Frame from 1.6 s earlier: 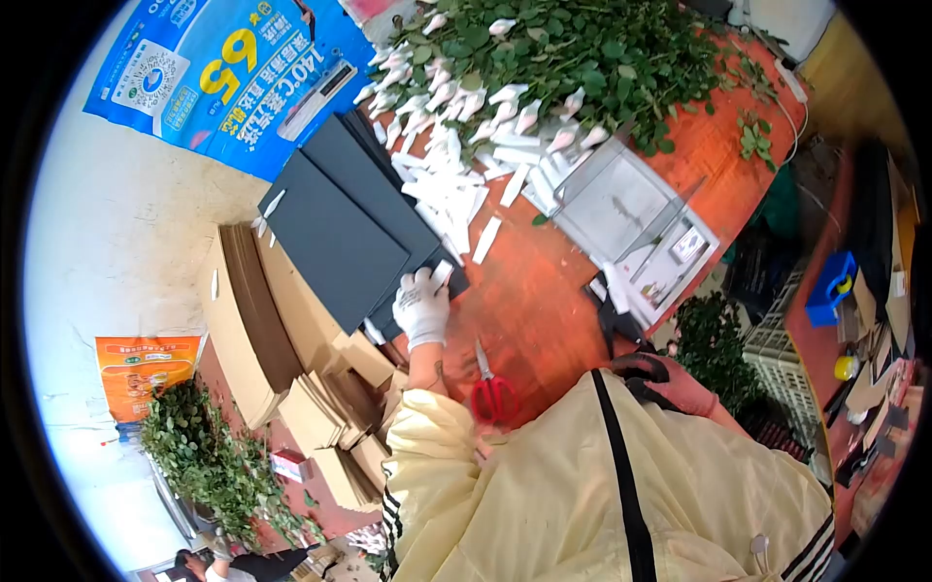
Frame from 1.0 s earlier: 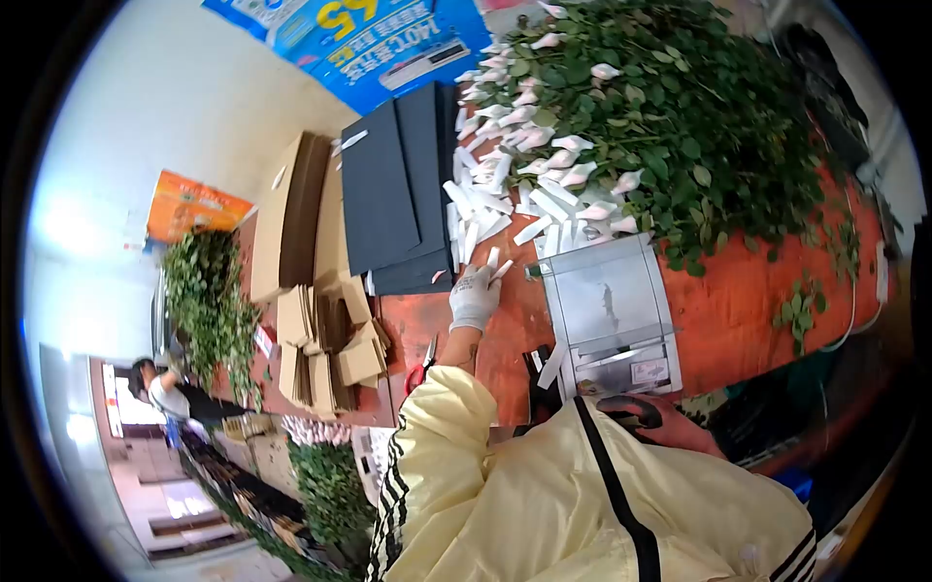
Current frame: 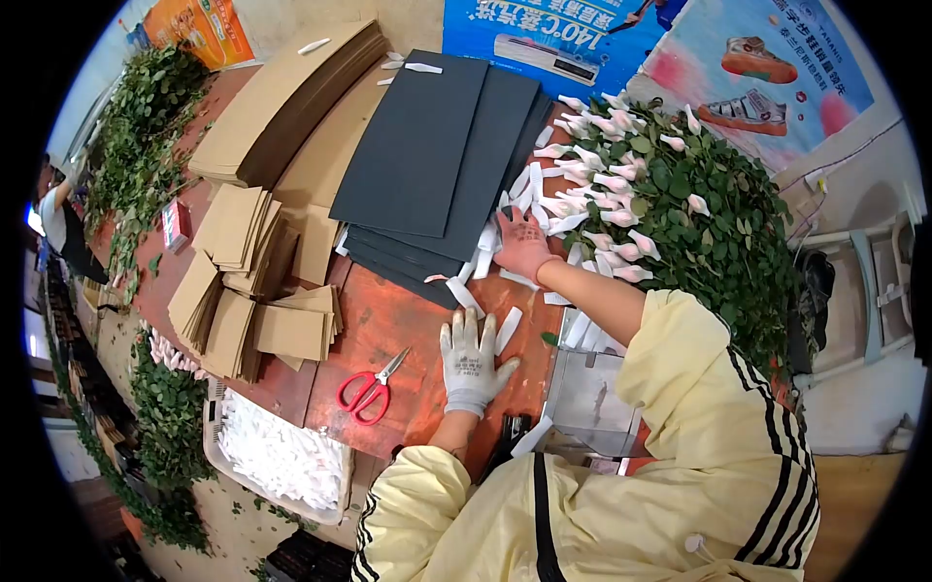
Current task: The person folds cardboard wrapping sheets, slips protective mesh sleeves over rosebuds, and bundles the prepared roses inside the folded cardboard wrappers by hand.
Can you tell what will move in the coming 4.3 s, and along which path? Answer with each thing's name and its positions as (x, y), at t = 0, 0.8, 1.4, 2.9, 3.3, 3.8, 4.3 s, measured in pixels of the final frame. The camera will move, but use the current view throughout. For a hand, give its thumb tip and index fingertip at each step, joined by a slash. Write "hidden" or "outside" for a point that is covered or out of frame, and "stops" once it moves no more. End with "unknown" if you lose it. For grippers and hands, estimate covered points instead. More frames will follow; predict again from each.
white mesh sleeve: (507, 330) (462, 367) hidden hidden hidden hidden hidden
handful of white mesh sleeves: (521, 218) (559, 311) (242, 485) hidden hidden hidden hidden
small bunch of white mesh sleeves: (478, 279) (478, 279) (478, 279) (467, 321) (410, 393) hidden hidden
left hand: (514, 360)/(489, 315) (451, 382)/(450, 375) (236, 530)/(239, 522) (457, 346)/(462, 328) (390, 410)/(399, 403) (271, 510)/(260, 491) (270, 486)/(257, 481)
right hand: (496, 252)/(502, 213) (525, 295)/(526, 256) (262, 509)/(243, 446) (474, 349)/(476, 325) (403, 431)/(383, 396) (295, 541)/(258, 520) (420, 540)/(393, 502)

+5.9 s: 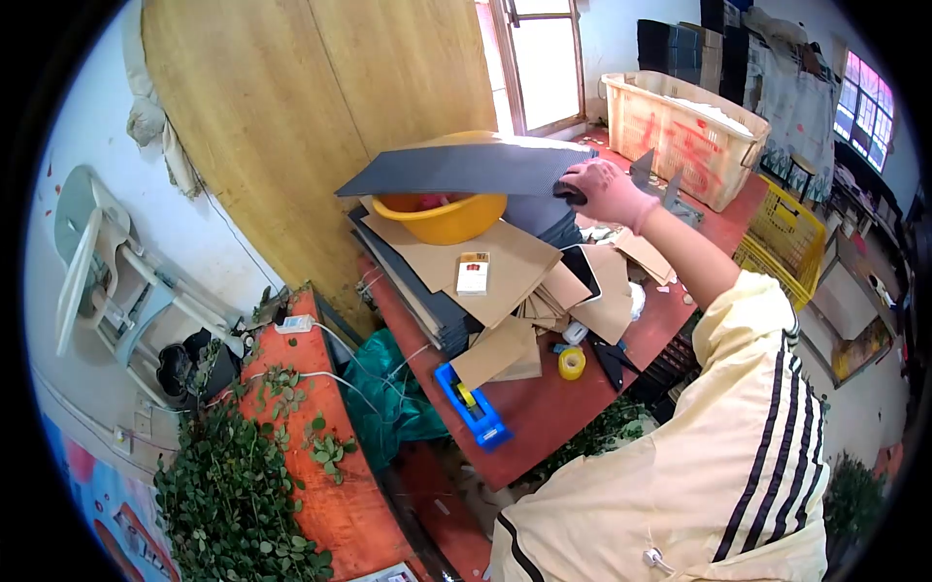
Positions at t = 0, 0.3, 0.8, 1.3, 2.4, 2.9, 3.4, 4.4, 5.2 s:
black corrugated wrapping sheet: (469, 170) (489, 176) (449, 193) (472, 188) (368, 512) outside outside outside outside
left hand: outside (439, 382)/(425, 349) (554, 227)/(548, 214) (503, 210)/(495, 192) outside outside outside outside unknown
right hand: (577, 205)/(566, 191) (567, 232)/(556, 214) (563, 223)/(524, 195) (554, 102)/(550, 71) (322, 340)/(276, 324) outside outside outside outside

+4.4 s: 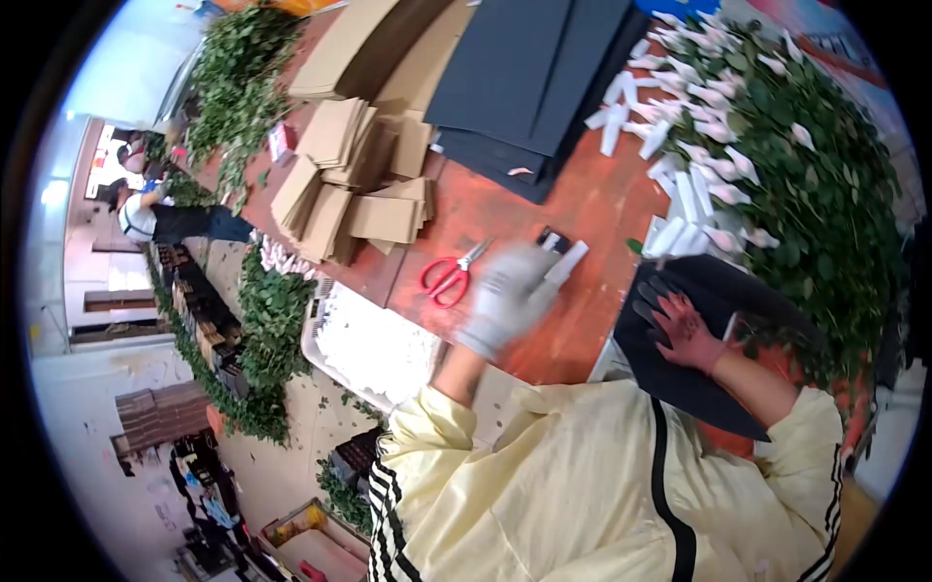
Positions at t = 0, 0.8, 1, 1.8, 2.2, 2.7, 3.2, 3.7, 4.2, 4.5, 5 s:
black corrugated wrapping sheet: (696, 335) (730, 340) (795, 411) (681, 368) (680, 365) (683, 361) (679, 356) (689, 346) (691, 346) (691, 362) (691, 362)
small brown cardboard piece: (382, 218) (554, 233) (767, 374) (668, 320) (664, 319) (666, 323) (666, 316) (670, 318) (670, 315) (675, 329) (675, 329)
black stapler: (549, 247) (531, 263) stops
bunch of sleeved roses: hidden hidden hidden hidden hidden hidden hidden hidden hidden (755, 217) (789, 230)
left hand: (551, 290)/(564, 260) (544, 281)/(532, 164) (761, 423)/(774, 312) (622, 361)/(634, 347) (616, 363)/(633, 346) (613, 372)/(628, 352) (618, 349)/(637, 329) (639, 334)/(654, 315) (651, 334)/(652, 314) (715, 365)/(715, 359) (778, 158)/(779, 142)
right hand: (654, 347)/(652, 314) (698, 390)/(699, 307) (752, 370)/(793, 291) (683, 322)/(675, 320) (680, 321)/(674, 316) (684, 330)/(681, 329) (682, 316)/(685, 324) (692, 426)/(708, 386) (808, 273)/(814, 248) (769, 214)/(770, 198) (800, 242)/(797, 224)

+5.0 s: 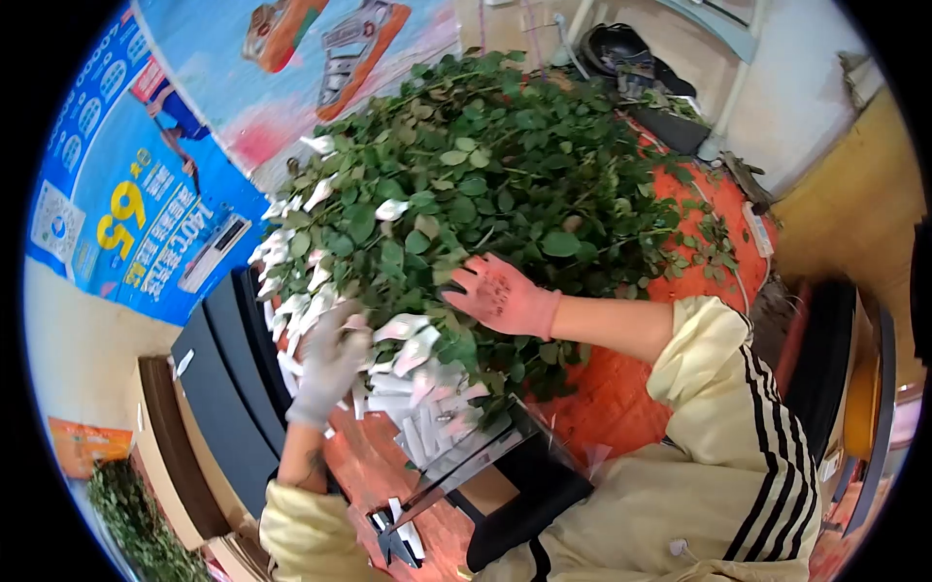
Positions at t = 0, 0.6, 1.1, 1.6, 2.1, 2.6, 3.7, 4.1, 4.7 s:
bunch of sleeved roses: (459, 317) (462, 340) (442, 316) (434, 310) (545, 128) (528, 343) (625, 92) (814, 79) (739, 78)
left hand: (365, 335)/(357, 307) (354, 320)/(353, 303) (320, 306)/(317, 285) (389, 334)/(396, 321) (454, 377)/(441, 362) (396, 330)/(391, 318) (470, 370)/(453, 328) (367, 313)/(373, 293) (476, 358)/(465, 333)
right hand: (477, 309)/(459, 297) (465, 339)/(448, 319) (463, 305)/(434, 285) (447, 313)/(415, 279) (558, 143)/(550, 91) (528, 335)/(510, 325) (626, 103)/(632, 73) unknown

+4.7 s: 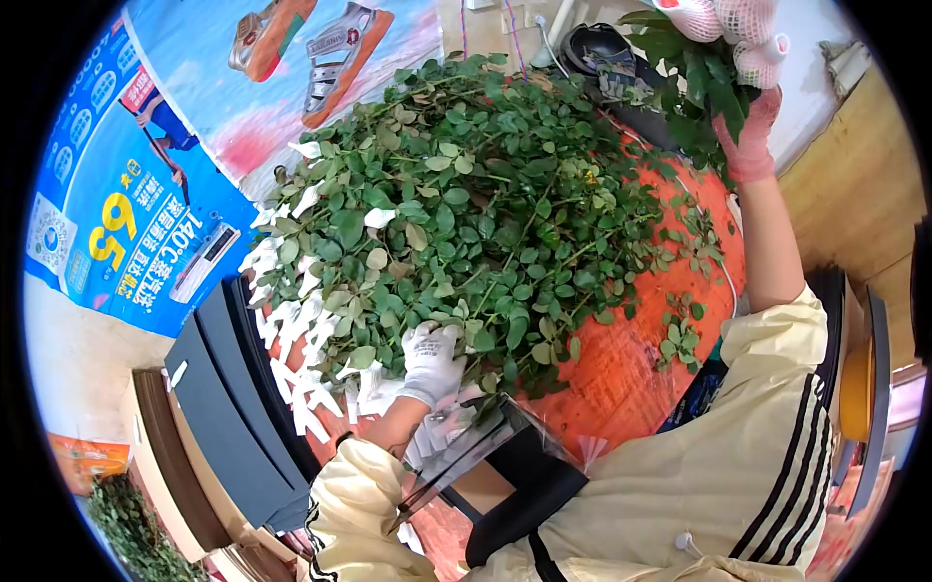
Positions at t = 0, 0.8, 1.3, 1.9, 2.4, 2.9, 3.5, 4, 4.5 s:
bunch of sleeved roses: (717, 73) (571, 150) (381, 347) (739, 30) (653, 457) (494, 471) (490, 482) (487, 478) (488, 471)
left hand: (467, 358)/(454, 333) (401, 387)/(394, 374) (338, 363)/(343, 342) (443, 381)/(439, 352) (308, 449)/(304, 418) (442, 573)/(434, 553) (468, 521)/(466, 514) (463, 510)/(452, 496) (465, 500)/(457, 491)
right hand: (702, 76)/(717, 43) (599, 163)/(539, 119) (388, 328)/(343, 312) (800, 33)/(807, 16) (669, 465)/(641, 435) (520, 474)/(481, 446) (525, 494)/(503, 480) (511, 482)/(496, 465) (516, 495)/(495, 482)

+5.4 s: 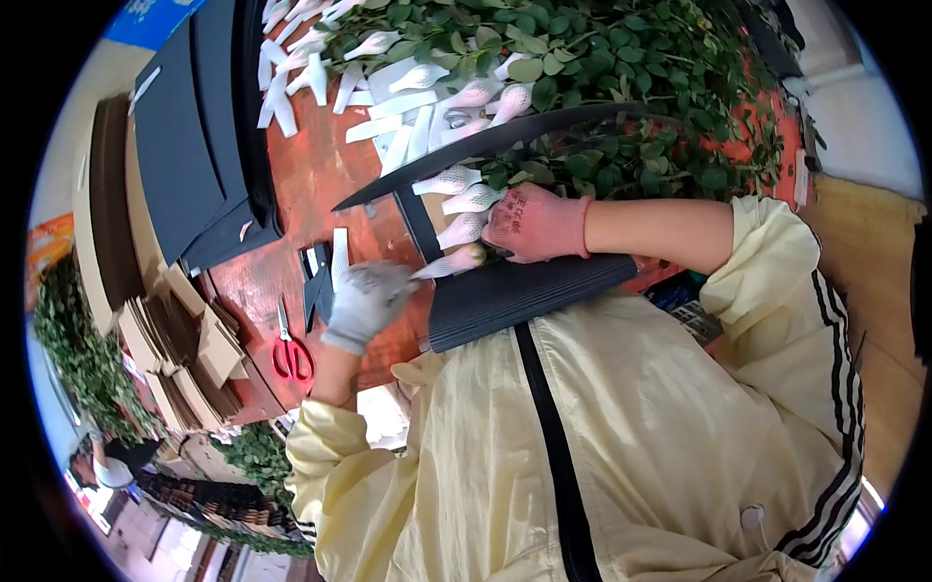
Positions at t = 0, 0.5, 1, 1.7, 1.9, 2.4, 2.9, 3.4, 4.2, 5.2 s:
bunch of sleeved roses: (502, 196) (500, 188) (491, 185) (491, 185) (491, 185) (522, 199) (529, 188) (521, 193) stops
pink rose with leafy stem: (463, 259) (467, 257) (466, 257) (509, 241) (502, 249) (623, 250) hidden (688, 382) hidden hidden
white mesh sleeve: (441, 265) (351, 233) stops
left hand: (411, 285)/(404, 276) (459, 281)/(472, 266) (429, 261)/(434, 242) (406, 253)/(410, 234) (418, 264)/(420, 240) (458, 246)/(471, 229) (459, 247)/(474, 220) (455, 249)/(474, 212) (490, 323)/(483, 304) (430, 263)/(434, 241)
right hand: (512, 254)/(505, 233) (515, 251)/(504, 232) (502, 259)/(496, 235) (534, 238)/(508, 223) (528, 245)/(501, 232) (660, 269)/(636, 209) unknown

